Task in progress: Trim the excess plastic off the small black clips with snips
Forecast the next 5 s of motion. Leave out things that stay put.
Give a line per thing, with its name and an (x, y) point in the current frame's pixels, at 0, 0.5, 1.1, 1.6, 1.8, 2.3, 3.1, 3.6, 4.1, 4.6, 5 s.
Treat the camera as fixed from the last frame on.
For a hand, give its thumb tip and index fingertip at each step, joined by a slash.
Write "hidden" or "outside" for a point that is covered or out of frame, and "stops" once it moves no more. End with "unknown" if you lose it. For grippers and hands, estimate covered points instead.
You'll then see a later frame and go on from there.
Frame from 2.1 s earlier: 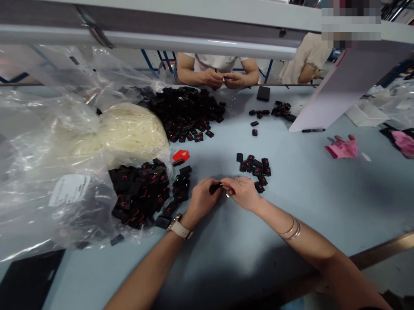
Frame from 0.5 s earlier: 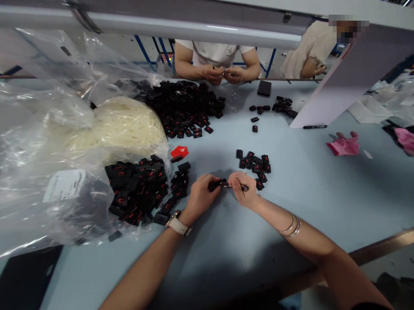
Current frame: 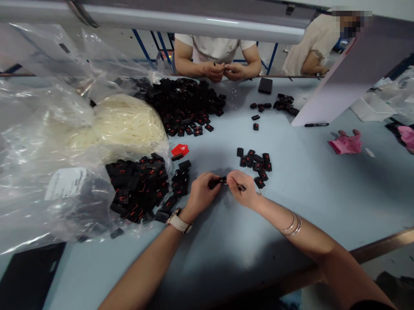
right hand: (230, 179)/(228, 187) (225, 176)/(229, 187) (227, 178)/(233, 179) stops

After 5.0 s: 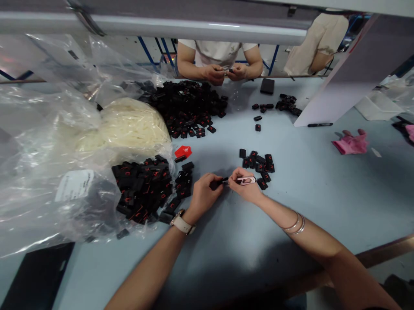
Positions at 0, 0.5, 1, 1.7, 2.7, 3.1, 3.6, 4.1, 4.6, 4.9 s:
small metal snips: (243, 180) (240, 182) (244, 180) (245, 179) (248, 175) (249, 175) (247, 176) (246, 178) (241, 195) (241, 183)
small black plastic clip: (218, 183) (218, 183) (218, 183) (218, 183) (219, 183) (222, 187) (199, 164) (201, 156) stops
left hand: (220, 184)/(222, 182) (221, 184)/(222, 182) (220, 184)/(222, 182) (220, 184)/(222, 182) (220, 185)/(223, 179) (226, 185)/(225, 183) (203, 177)/(210, 168) (217, 181)/(220, 169) (226, 186)/(229, 176) (226, 186)/(229, 178)
right hand: (229, 182)/(234, 181) (228, 183)/(232, 183) (229, 181)/(236, 180) (230, 180)/(237, 179) (232, 174)/(241, 176) (235, 171)/(244, 174) (232, 173)/(242, 176) (237, 169)/(239, 178) (235, 184)/(223, 183) (238, 174)/(231, 168)

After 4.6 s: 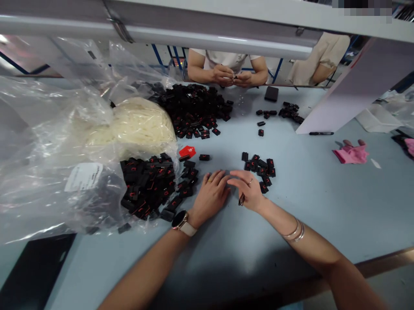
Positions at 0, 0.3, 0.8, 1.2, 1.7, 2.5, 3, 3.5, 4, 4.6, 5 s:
small metal snips: (243, 197) (242, 185) (250, 149) (232, 159) (239, 168) (238, 130) (240, 113) (243, 111) (242, 104) (238, 103) (236, 122)
small black plastic clip: (245, 157) (245, 157) (245, 157) (226, 164) (217, 178) (220, 180) stops
left hand: (227, 188)/(231, 178) (228, 188)/(230, 180) (228, 187)/(230, 180) (225, 184)/(221, 168) (218, 179)/(219, 176) (220, 182)/(224, 181) (219, 183)/(224, 181) (218, 185)/(223, 182) (218, 186)/(223, 183) (217, 187)/(222, 185) (220, 184)/(225, 182)
right hand: (237, 186)/(226, 184) (240, 177)/(233, 170) (250, 155)/(246, 151) (232, 164)/(229, 163) (242, 169)/(237, 166) (243, 130)/(242, 131) (245, 115)/(243, 116) (244, 114)/(245, 116) (242, 107)/(242, 107) (241, 106)/(241, 107) (239, 123)/(239, 120)

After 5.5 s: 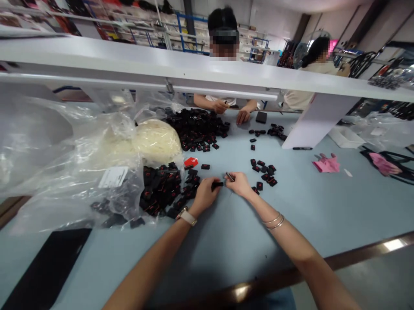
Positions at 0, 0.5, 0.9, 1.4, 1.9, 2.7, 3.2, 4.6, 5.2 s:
small metal snips: (230, 177) (227, 186) (225, 189) (225, 190) (224, 192) (225, 195) (225, 191) (223, 193) (225, 191)
small black plastic clip: (217, 185) (213, 192) (211, 193) stops
left hand: (218, 187)/(220, 183) (213, 195)/(217, 191) (213, 195)/(217, 192) (214, 195)/(213, 193) stops
right hand: (228, 182)/(224, 181) (221, 190)/(221, 185) (219, 191)/(218, 187) (219, 192)/(218, 187) (221, 194)/(216, 188) (223, 195)/(216, 189) (220, 192)/(218, 186) (221, 194)/(216, 189) (220, 190)/(219, 185)

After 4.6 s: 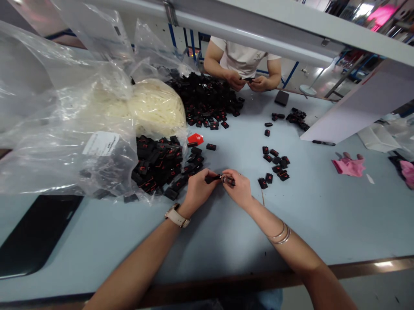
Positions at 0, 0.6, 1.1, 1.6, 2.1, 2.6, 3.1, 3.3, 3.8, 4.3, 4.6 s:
small metal snips: (228, 180) (231, 178) (228, 179) (223, 186) (242, 178) (240, 180) (238, 181) (238, 181) (236, 181) (240, 180) (239, 179)
right hand: (226, 181)/(221, 174) (226, 177)/(225, 171) (225, 179)/(222, 172) (225, 185)/(217, 180) (245, 169)/(232, 176) (235, 172)/(229, 179) (233, 173)/(227, 180) (232, 173)/(226, 180) (230, 174)/(225, 181) (236, 170)/(230, 179) (235, 170)/(229, 179)

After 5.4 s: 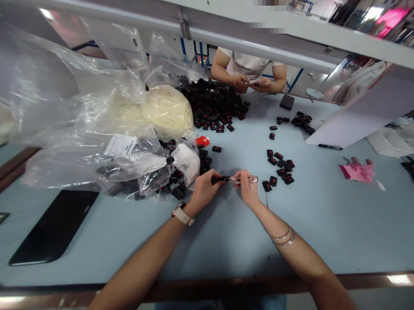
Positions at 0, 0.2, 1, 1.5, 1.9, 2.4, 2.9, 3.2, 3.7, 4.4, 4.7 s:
small metal snips: (245, 179) (243, 179) (207, 167) (192, 143) (243, 139) (242, 146) (245, 147) (241, 148) (239, 149) (239, 155) (245, 150)
small tied plastic bag of white parts: (176, 162) (176, 162) (176, 162) (185, 158) (224, 147) (227, 153) (227, 152) (230, 151) (227, 147) (223, 145) (224, 142)
left hand: (223, 181)/(221, 181) (223, 181)/(221, 181) (219, 182)/(224, 179) (225, 183)/(229, 180) (228, 192)/(232, 191) (216, 147)/(216, 152) (220, 148)/(218, 155) (222, 150)/(221, 154) (223, 151)/(221, 157) (228, 152)/(225, 160) (232, 155)/(228, 164)
right hand: (241, 170)/(235, 179) (240, 170)/(234, 180) (205, 169)/(197, 165) (181, 147)/(187, 152) (226, 138)/(239, 149) (226, 147)/(233, 156) (227, 149)/(229, 155) (225, 155)/(233, 159) (228, 149)/(226, 155) (231, 151)/(228, 151) (236, 148)/(232, 150)

